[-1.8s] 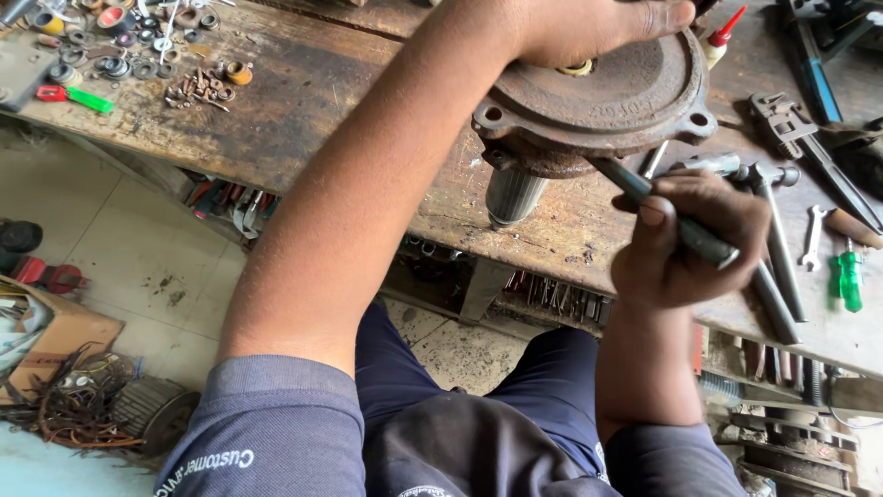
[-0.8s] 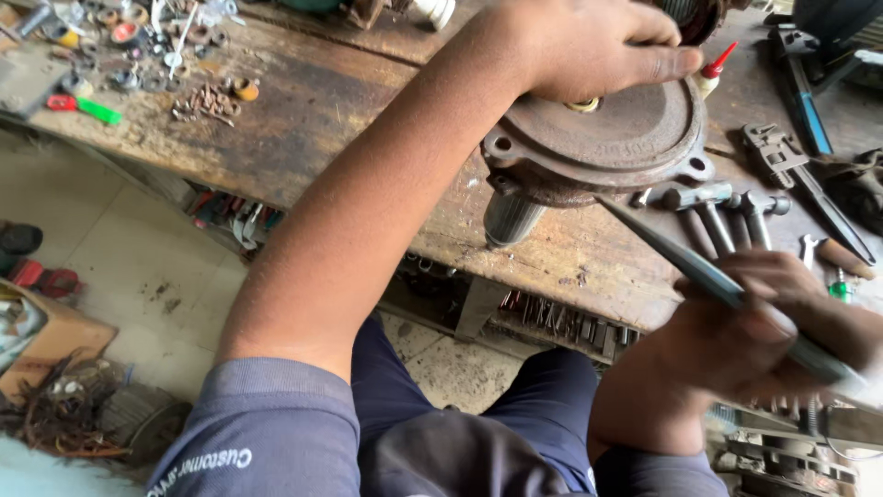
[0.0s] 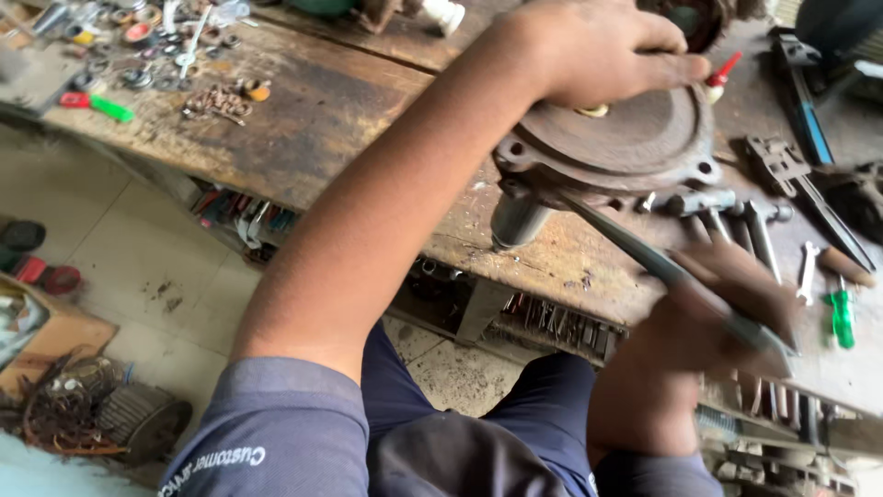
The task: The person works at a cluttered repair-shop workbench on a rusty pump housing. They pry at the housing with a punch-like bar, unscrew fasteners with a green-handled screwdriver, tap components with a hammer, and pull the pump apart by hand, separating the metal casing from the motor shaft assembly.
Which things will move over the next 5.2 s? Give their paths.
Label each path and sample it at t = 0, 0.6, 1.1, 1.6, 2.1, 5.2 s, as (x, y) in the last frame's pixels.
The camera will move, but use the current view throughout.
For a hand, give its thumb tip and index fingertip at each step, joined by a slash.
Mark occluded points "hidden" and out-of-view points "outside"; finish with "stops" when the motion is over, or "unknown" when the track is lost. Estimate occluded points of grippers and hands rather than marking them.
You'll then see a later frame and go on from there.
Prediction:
rusty pump housing with rotor shaft: (593, 145) (608, 151) (625, 144) (650, 138) (677, 132) hidden
steel chisel bar: (676, 279) (676, 259) (725, 278) (688, 225) (737, 230) (739, 305)
left hand: (702, 67)/(673, 52) (730, 75)/(695, 65) (736, 60)/(686, 65) (766, 55)/(711, 51) (803, 28)/(748, 18) unknown
right hand: (666, 254)/(696, 241) (690, 257)/(712, 242) (722, 245)/(742, 236) (698, 229)/(721, 234) (733, 205)/(783, 198) (701, 284)/(705, 279)

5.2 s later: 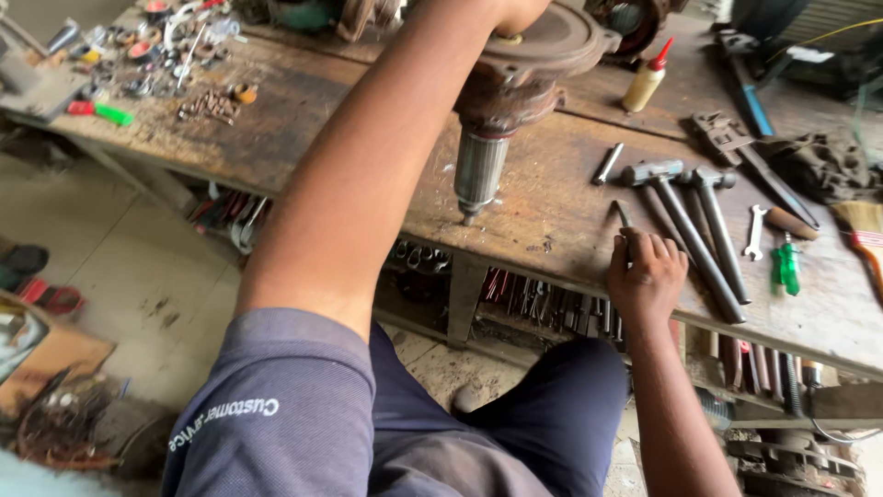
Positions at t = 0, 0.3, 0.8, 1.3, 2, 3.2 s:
rusty pump housing with rotor shaft: hidden (487, 86) (455, 74) (458, 55) (448, 66) (462, 111)
steel chisel bar: (626, 235) (619, 230) (613, 220) (624, 231) (613, 233) (604, 226)
right hand: (622, 238)/(626, 234) (613, 236)/(617, 230) (606, 229)/(612, 224) (621, 245)/(629, 240) (606, 250)/(615, 236) (751, 278)/(817, 284)

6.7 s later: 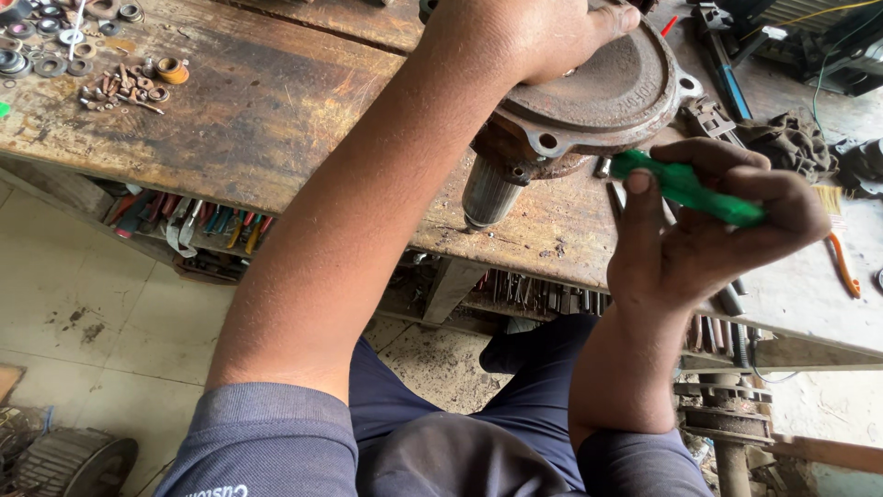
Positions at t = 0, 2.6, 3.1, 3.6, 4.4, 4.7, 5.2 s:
rusty pump housing with rotor shaft: (573, 110) (558, 98) (546, 90) (539, 81) (535, 86) (530, 88) (539, 96)
green-handled screwdriver: (676, 186) (672, 267) (583, 197) (636, 230) (589, 208) (594, 221) (580, 195)
left hand: (633, 11)/outside (612, 8)/outside (587, 4)/outside outside (564, 1)/outside (556, 2)/outside (577, 17)/outside
right hand: (650, 165)/(749, 189) (631, 222)/(700, 227) (573, 184)/(647, 201) (583, 161)/(664, 184) (566, 177)/(635, 197) (590, 198)/(642, 198) (604, 192)/(659, 203)

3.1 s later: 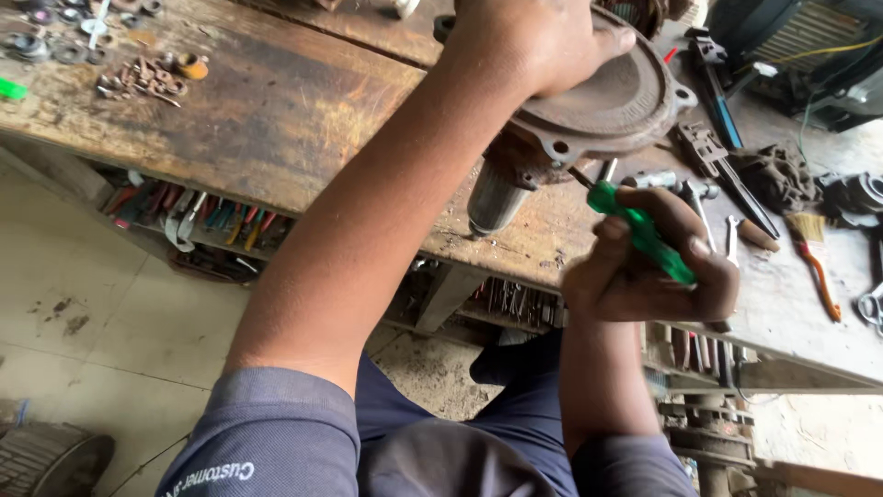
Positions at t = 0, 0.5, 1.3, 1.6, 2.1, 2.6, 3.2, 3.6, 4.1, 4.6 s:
rusty pump housing with rotor shaft: (579, 117) (575, 109) (568, 113) (563, 114) (573, 123) (580, 120) (543, 130) (568, 130) (599, 140) (553, 137)
green-handled screwdriver: (635, 228) (698, 264) (646, 239) (643, 251) (626, 225) (728, 257) (857, 327) (815, 304) (834, 301) (834, 301)
left hand: (628, 40)/(564, 2) (625, 15)/outside (605, 35)/outside (597, 35)/outside (620, 52)/outside (629, 40)/outside (611, 61)/(581, 7) (678, 37)/(565, 47) (731, 41)/(612, 67) (639, 50)/(602, 26)
right hand: (616, 213)/(688, 234) (630, 191)/(710, 219) (612, 206)/(677, 229) (630, 227)/(680, 230) (641, 222)/(694, 235) (718, 235)/(785, 248) (848, 315)/(882, 307) (798, 302)/(816, 298) (713, 267)/(732, 268) (485, 218)/(479, 184)

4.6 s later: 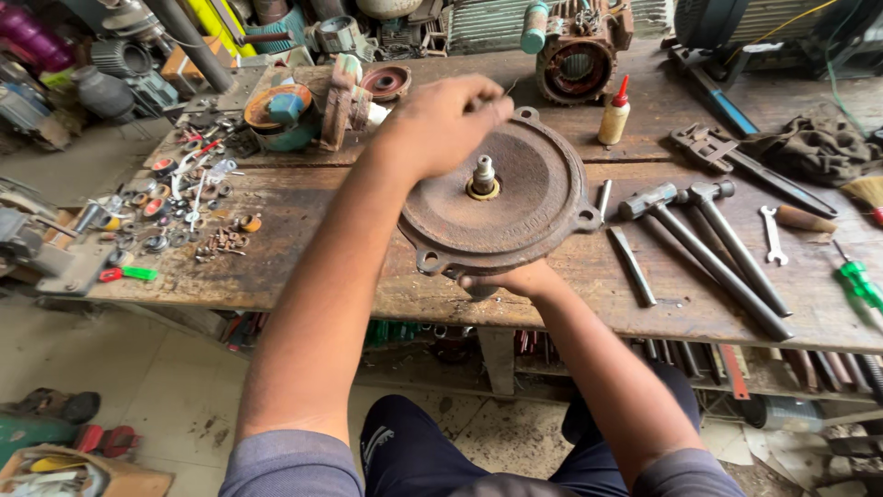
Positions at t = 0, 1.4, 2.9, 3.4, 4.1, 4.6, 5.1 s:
rusty pump housing with rotor shaft: (490, 196) (433, 180) (414, 181) (405, 193) (457, 281) (413, 249) (363, 279)
left hand: (513, 114)/(495, 101) (443, 164)/(406, 99) (379, 128)/(375, 110) (357, 139)/(367, 131) (418, 305)/(396, 202) (353, 247)/(354, 186) (246, 285)/(272, 239)
right hand: (461, 278)/(453, 249) (417, 245)/(441, 205) (408, 251)/(429, 212) (408, 259)/(422, 215) (433, 316)/(442, 277) (410, 307)/(420, 268) (399, 319)/(396, 290)

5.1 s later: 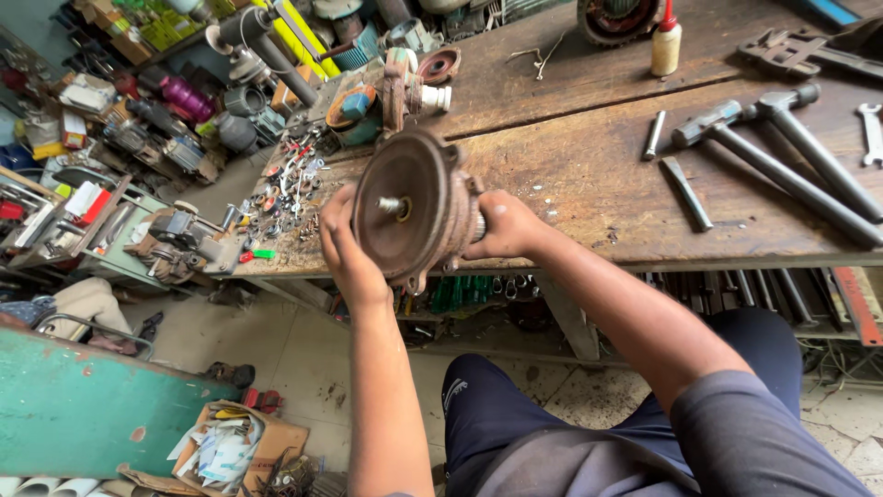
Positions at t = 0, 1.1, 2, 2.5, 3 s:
rusty pump housing with rotor shaft: (421, 214) (465, 210) (494, 228) (501, 238) (491, 203)
left hand: (323, 213)/(343, 183) (393, 205)/(396, 185) (494, 162)/(492, 176) (491, 197)/(478, 214) (458, 161)/(462, 182)
right hand: (460, 252)/(456, 228) (511, 234)/(519, 201) (540, 226)/(536, 170) (543, 224)/(534, 172) (618, 219)/(632, 195)

